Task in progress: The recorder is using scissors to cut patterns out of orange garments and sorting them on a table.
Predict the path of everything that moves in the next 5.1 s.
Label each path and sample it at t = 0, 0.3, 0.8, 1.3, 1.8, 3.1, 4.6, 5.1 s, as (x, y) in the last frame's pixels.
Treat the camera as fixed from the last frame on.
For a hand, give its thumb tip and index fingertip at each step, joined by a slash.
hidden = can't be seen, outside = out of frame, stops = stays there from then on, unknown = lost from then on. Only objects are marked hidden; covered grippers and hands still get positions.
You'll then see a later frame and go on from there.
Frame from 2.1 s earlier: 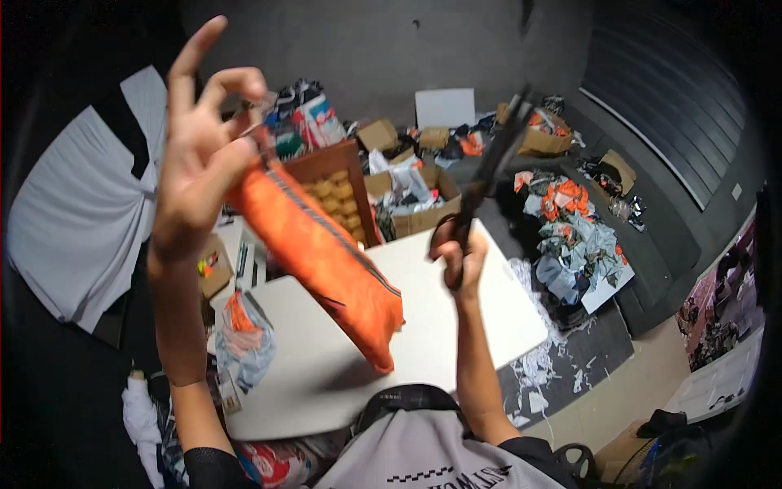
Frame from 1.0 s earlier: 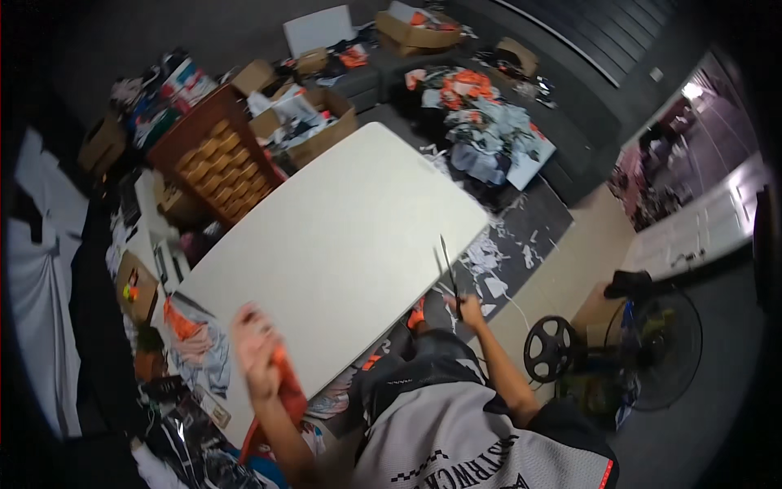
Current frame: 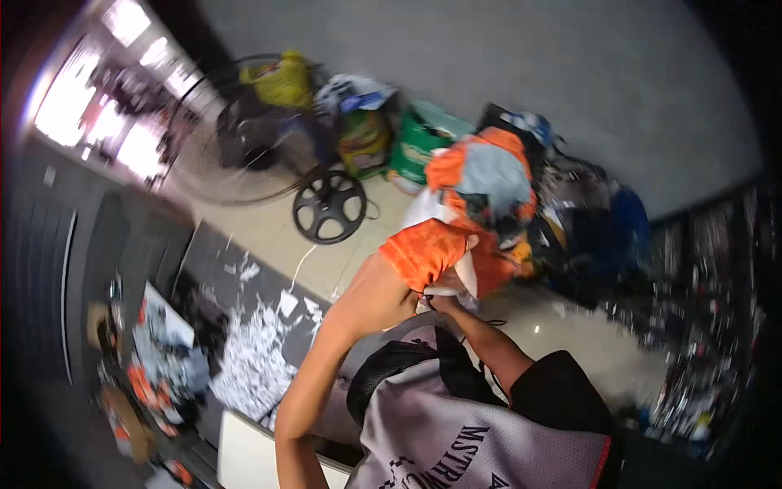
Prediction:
orange cut fabric piece: (440, 257) (543, 219) (490, 197) (506, 210) (506, 210) hidden hidden hidden
black-handled scissors: (422, 301) (483, 315) (498, 360) (517, 322) (420, 426) (323, 475) outside outside
left hand: (419, 273)/(462, 238) (516, 190)/(546, 182) (471, 145)/(477, 134) (511, 280)/(512, 286) (450, 393)/(452, 401) outside outside outside
right hand: (422, 307)/(432, 294) (463, 330)/(471, 341) (474, 349)/(469, 358) (487, 308)/(482, 318) (414, 394)/(393, 389) (341, 457)/(334, 441) outside outside

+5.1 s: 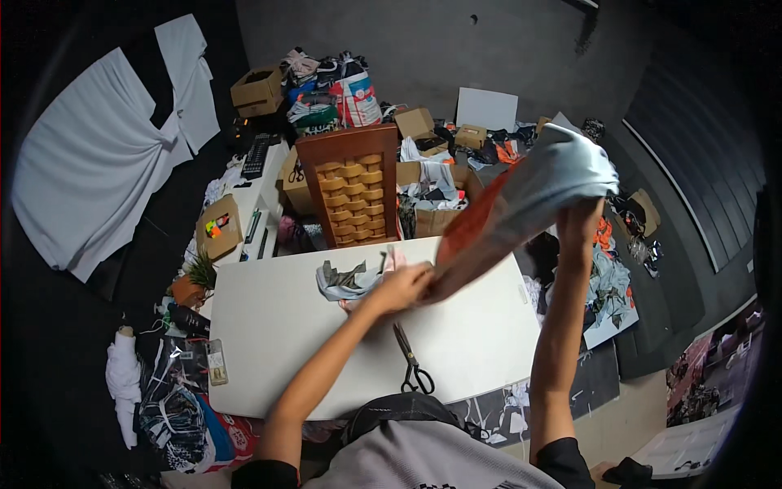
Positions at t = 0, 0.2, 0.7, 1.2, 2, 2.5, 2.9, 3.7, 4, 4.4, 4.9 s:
large orange and grey printed fabric: (489, 232) (504, 271) (489, 219) (439, 223) (454, 213) (429, 197) (395, 296) (411, 322) (412, 317) (424, 316) (405, 301)
left hand: (429, 279)/(431, 280) (478, 283)/(478, 260) (374, 225)/(385, 215) (219, 125)/(237, 117) (137, 113)/(147, 89) (162, 150)/(173, 129) (162, 288)/(157, 269) (334, 355)/(334, 348) (343, 353)/(343, 347) (337, 356)/(339, 346) (374, 339)/(369, 322)
right hand: (595, 176)/(578, 156) (580, 188)/(572, 174) (628, 166)/(625, 179) (643, 230)/(636, 227) (712, 241)/(703, 230) (729, 238)/(721, 228) (429, 371)/(423, 362) (474, 392)/(482, 374) (478, 394)/(481, 382) (510, 378)/(512, 372) (532, 311)/(528, 320)

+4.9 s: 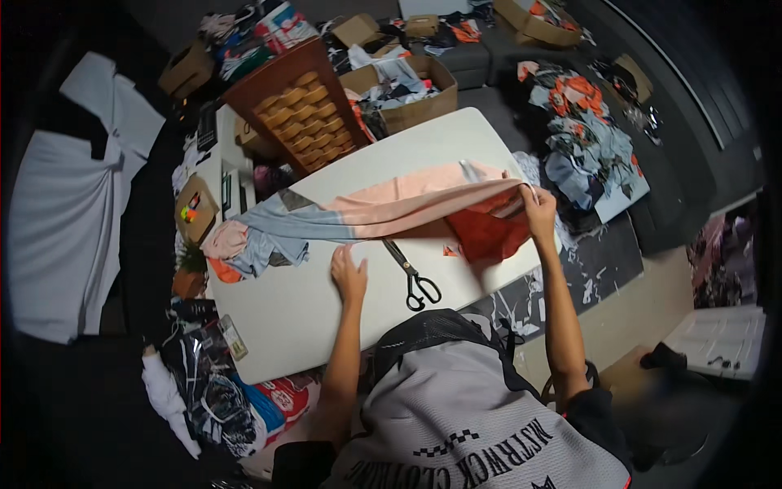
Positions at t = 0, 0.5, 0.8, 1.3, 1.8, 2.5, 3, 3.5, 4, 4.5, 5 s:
black-handled scissors: (412, 274) (412, 274) (412, 274) (412, 274) (412, 274) (412, 274) (412, 274) (412, 274) (415, 293) (474, 347) (510, 326)
large orange and grey printed fabric: (373, 213) (393, 215) (414, 215) (401, 158) (369, 300) (338, 282) (391, 247) (366, 243) (371, 244) (366, 253) (374, 250)
left hand: (364, 261)/(352, 245) (465, 192)/(465, 160) (426, 194)/(423, 175) (201, 184)/(204, 176) (227, 315)/(204, 300) (98, 312)/(92, 310) (319, 302)/(302, 286) (256, 251)/(239, 243) (330, 327)/(300, 311) (320, 339)/(290, 322) (431, 311)/(429, 284)
right hand: (521, 189)/(520, 200) (499, 161)/(506, 176) (520, 192)/(516, 179) (662, 116)/(662, 95) (640, 209)/(610, 161) (532, 146)/(531, 141) (500, 202)/(502, 190) (463, 227)/(463, 208) (412, 305)/(419, 293) (483, 374)/(485, 368) (499, 348)/(507, 352)

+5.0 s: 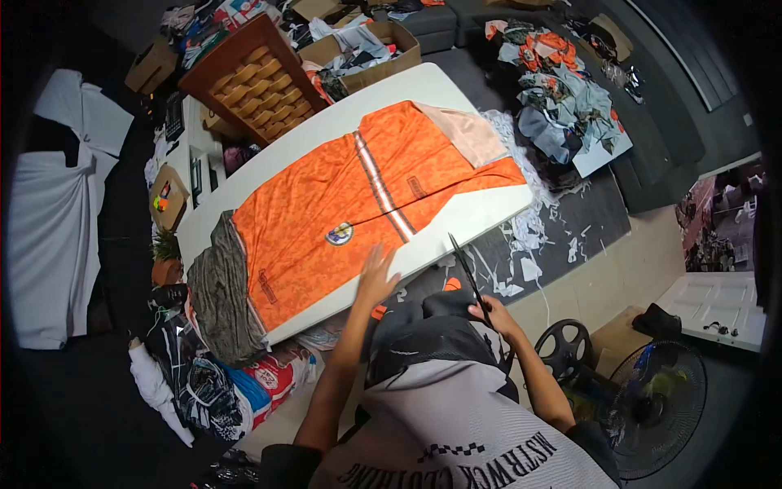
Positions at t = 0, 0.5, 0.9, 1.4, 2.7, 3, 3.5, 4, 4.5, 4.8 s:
black-handled scissors: (473, 284) (525, 256) (502, 241) (502, 276) (491, 156) (527, 158) (535, 167) (453, 177) (446, 213) (437, 252)
large orange and grey printed fabric: (332, 214) (350, 212) (341, 206) (360, 207) (349, 190) (405, 178) (380, 165) (349, 215) (341, 205) (337, 210)
left hand: (397, 274)/(392, 245) (422, 292)/(417, 264) (391, 234)/(388, 217) (346, 137)/(333, 125) (426, 168)/(430, 158) (442, 114)/(440, 117) (422, 121)/(420, 113) (266, 212)/(261, 204) (344, 265)/(332, 242) (352, 301)/(332, 285)
right hand: (470, 310)/(480, 314) (505, 290)/(511, 295) (490, 273)/(496, 277) (493, 319)/(499, 325) (491, 200)/(502, 183) (516, 206)/(528, 192) (523, 217)/(537, 207) (474, 220)/(482, 197) (456, 256)/(471, 245) (450, 288)/(458, 291)

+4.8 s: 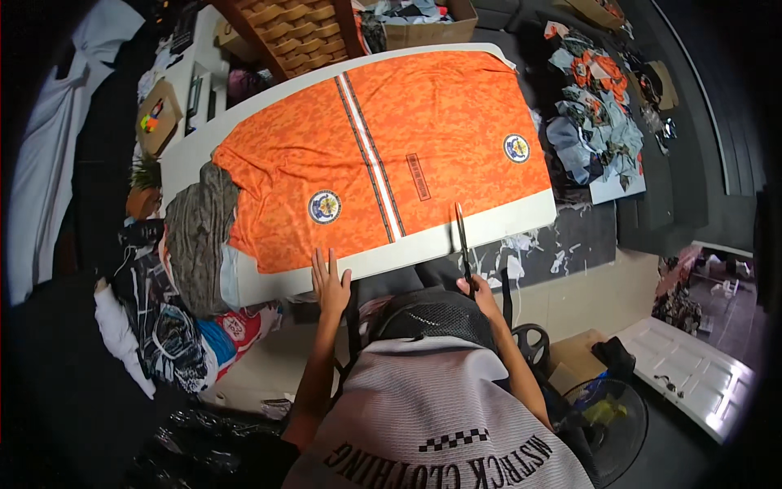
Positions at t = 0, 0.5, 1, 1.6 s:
black-handled scissors: (466, 254) (430, 280) (421, 273) (416, 266)
left hand: (349, 271)/(331, 250) (392, 253)/(389, 229) (393, 253)/(393, 231) (396, 245)/(390, 220)
right hand: (457, 283)/(462, 287) (437, 308)/(445, 317) (423, 297)/(426, 311) (416, 295)/(428, 308)

